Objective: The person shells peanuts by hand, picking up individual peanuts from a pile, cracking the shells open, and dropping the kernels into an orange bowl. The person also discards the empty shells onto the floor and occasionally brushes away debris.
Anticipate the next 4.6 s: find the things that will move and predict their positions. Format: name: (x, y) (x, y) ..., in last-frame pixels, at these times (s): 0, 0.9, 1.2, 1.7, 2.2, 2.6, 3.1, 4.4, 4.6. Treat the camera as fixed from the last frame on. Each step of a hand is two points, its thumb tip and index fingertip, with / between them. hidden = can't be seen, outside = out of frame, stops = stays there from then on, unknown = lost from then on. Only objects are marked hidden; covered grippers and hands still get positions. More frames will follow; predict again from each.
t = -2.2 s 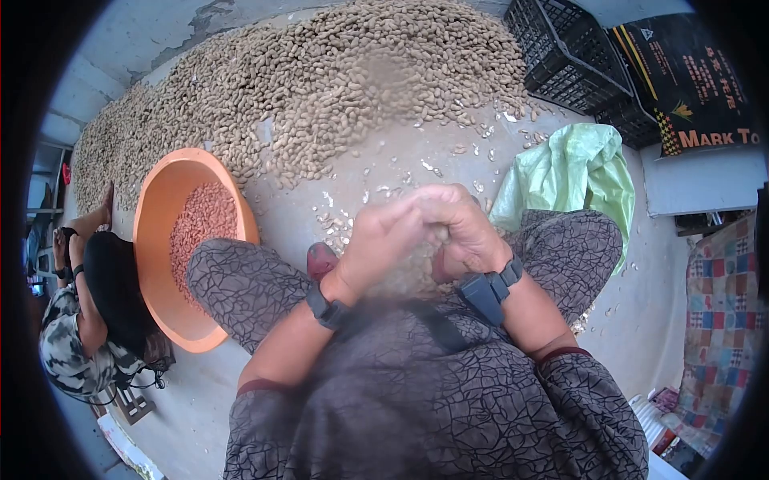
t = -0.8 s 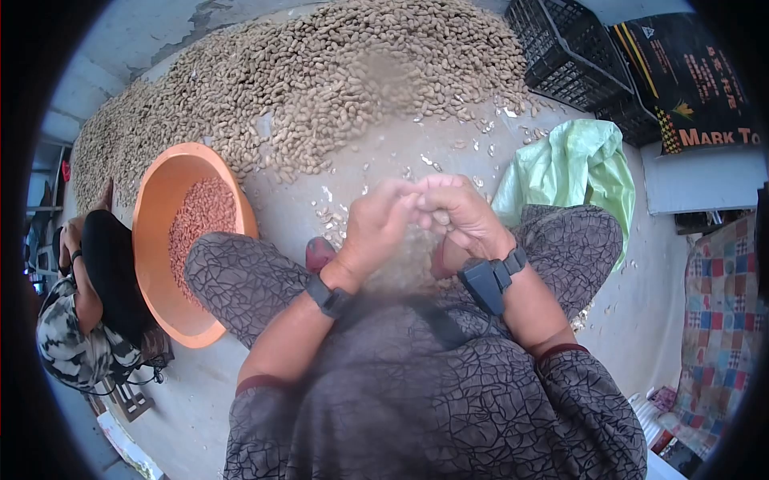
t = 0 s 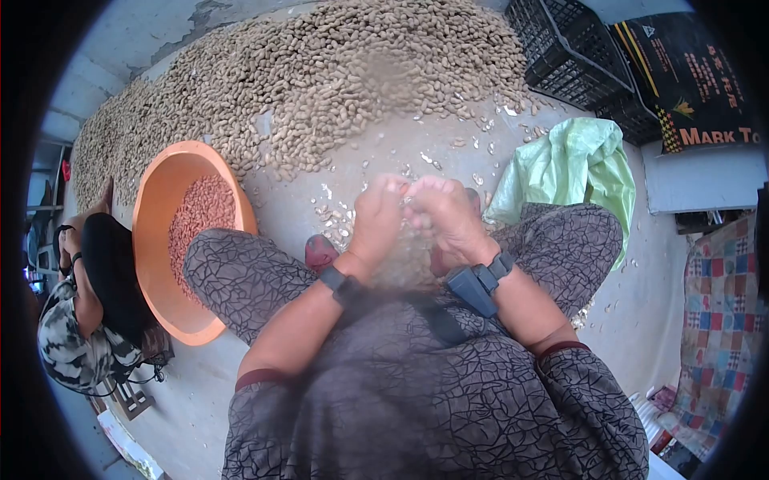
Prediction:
handful of unshelled peanuts: (423, 221) hidden hidden hidden (440, 207) (429, 229) (440, 212) (439, 228) (440, 226)
left hand: (394, 182)/(403, 186) (395, 176)/(414, 186) (386, 177)/(411, 193) (400, 188)/(412, 187) (408, 189)/(418, 194) (421, 212)/(425, 206) (409, 196)/(418, 202) (414, 211)/(437, 196) (414, 213)/(438, 203)
right hand: (413, 198)/(405, 196) (405, 188)/(398, 185) (407, 201)/(399, 188) (416, 189)/(412, 184) (435, 156)/(415, 185) (417, 177)/(406, 213) (423, 183)/(415, 188) (415, 193)/(397, 196) (412, 200)/(399, 203)

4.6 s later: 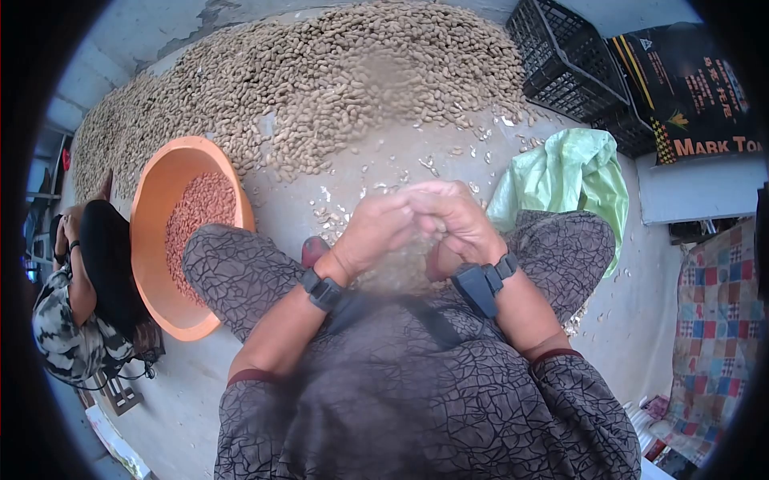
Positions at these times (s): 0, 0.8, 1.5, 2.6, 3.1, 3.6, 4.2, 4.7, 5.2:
peanut pod: hidden hidden hidden (409, 185) (396, 183) (406, 183) (423, 192) (414, 188) (412, 194)
left hand: (414, 211)/(437, 203) (417, 201)/(435, 206) (411, 195)/(425, 208) (400, 183)/(412, 182) (382, 170)/(392, 189) (394, 182)/(397, 189) (410, 196)/(420, 201) (406, 192)/(415, 195) (410, 197)/(413, 201)
right hand: (413, 198)/(400, 201) (416, 181)/(404, 189) (411, 193)/(404, 194) (413, 184)/(411, 193) (398, 196)/(396, 196) (413, 188)/(417, 181) (425, 180)/(424, 177) (422, 191)/(415, 187) (420, 200)/(416, 203)

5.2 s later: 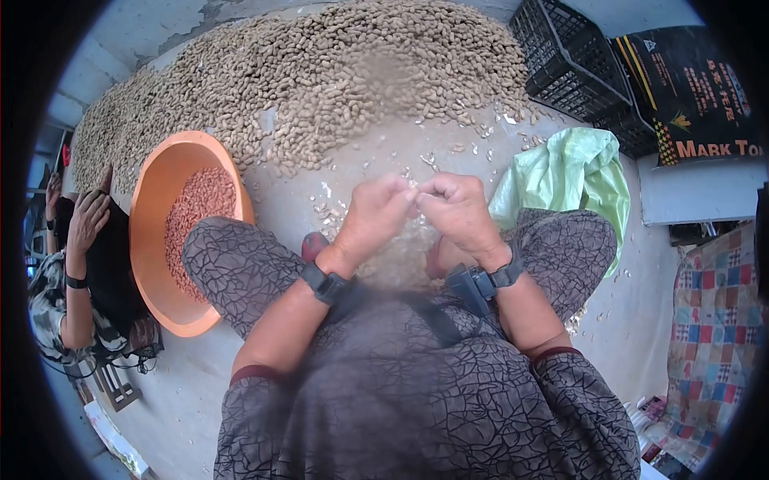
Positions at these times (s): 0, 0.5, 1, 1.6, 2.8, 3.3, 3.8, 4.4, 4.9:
peanut pod: (415, 190) (411, 188) (410, 180) (420, 184) (388, 101) (385, 102) (368, 100) (369, 88) (379, 85)
left hand: (412, 192)/(415, 197) (402, 183)/(406, 194) (405, 186)/(411, 188) (415, 186)/(415, 192) (381, 101)/(391, 114) (376, 100)/(387, 115) (356, 98)/(370, 108) (360, 89)/(374, 92) (372, 91)/(386, 92)
right hand: (422, 196)/(418, 198) (423, 189)/(419, 191) (417, 187)/(410, 181) (425, 187)/(421, 189) (399, 103)/(395, 101) (392, 100)/(389, 99) (373, 96)/(372, 97) (375, 82)/(373, 89) (385, 79)/(382, 87)

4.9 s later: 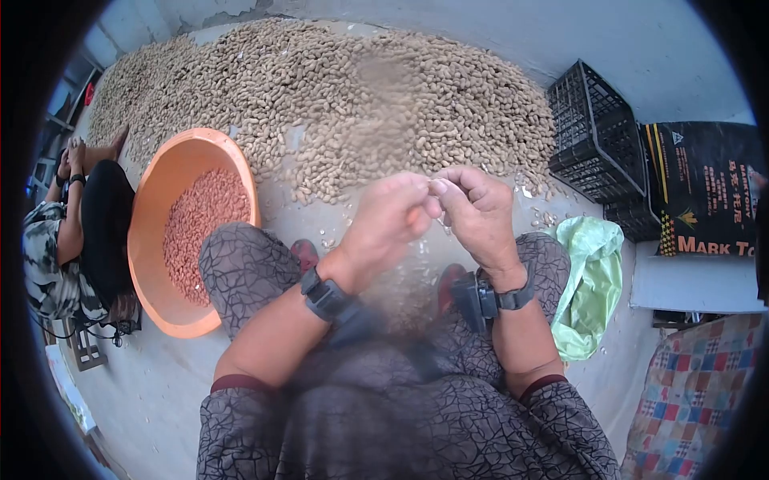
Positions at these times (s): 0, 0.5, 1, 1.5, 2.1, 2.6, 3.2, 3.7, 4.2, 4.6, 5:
handful of unshelled peanuts: hidden hidden hidden hidden (466, 221) (468, 218) (470, 215) (476, 224) (483, 234) (483, 233) hidden
peanut pod: (431, 184) (441, 186) (447, 177) (446, 175) hidden hidden hidden hidden hidden hidden hidden
peanut pod: hidden hidden hidden hidden hidden (459, 199) (451, 184) (456, 182) (464, 197) (467, 194) (470, 192)
left hand: (423, 187)/(436, 191) (429, 194)/(446, 195) (441, 177)/(448, 192) (444, 183)/(451, 190) (439, 169)/(455, 187) (452, 193)/(459, 199) (435, 182)/(446, 191) (453, 193)/(474, 193) (464, 210)/(486, 205) (471, 201)/(480, 216) (480, 214)/(488, 223)
right hand: (440, 180)/(434, 186) (450, 188)/(447, 196) (457, 176)/(455, 180) (452, 177)/(451, 177) (467, 167)/(446, 193) (474, 165)/(451, 182) (457, 185)/(453, 187) (467, 182)/(449, 177) (466, 191)/(450, 196) stops

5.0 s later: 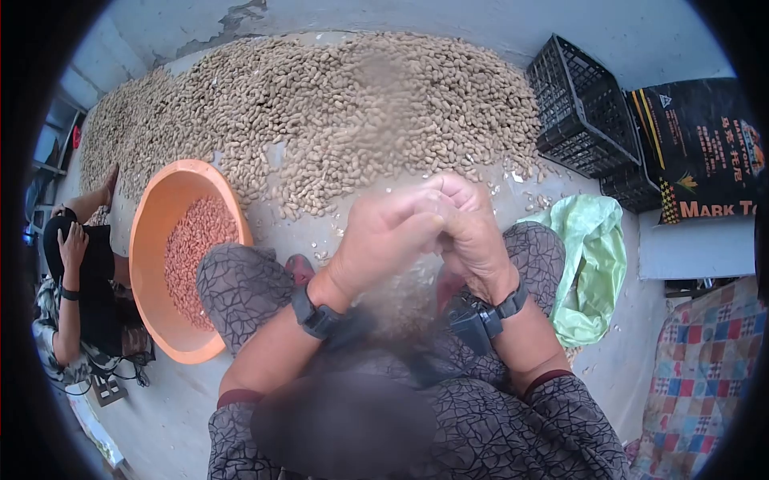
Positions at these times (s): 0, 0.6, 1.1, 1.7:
peanut pod: (429, 193) (433, 189) (429, 188) (415, 179)
left hand: (439, 216)/(452, 223) (422, 194)/(449, 194) (420, 202)/(436, 216) (407, 183)/(425, 171)
right hand: (424, 194)/(416, 202) (426, 192)/(415, 200) (416, 194)/(412, 204) (416, 177)/(410, 193)

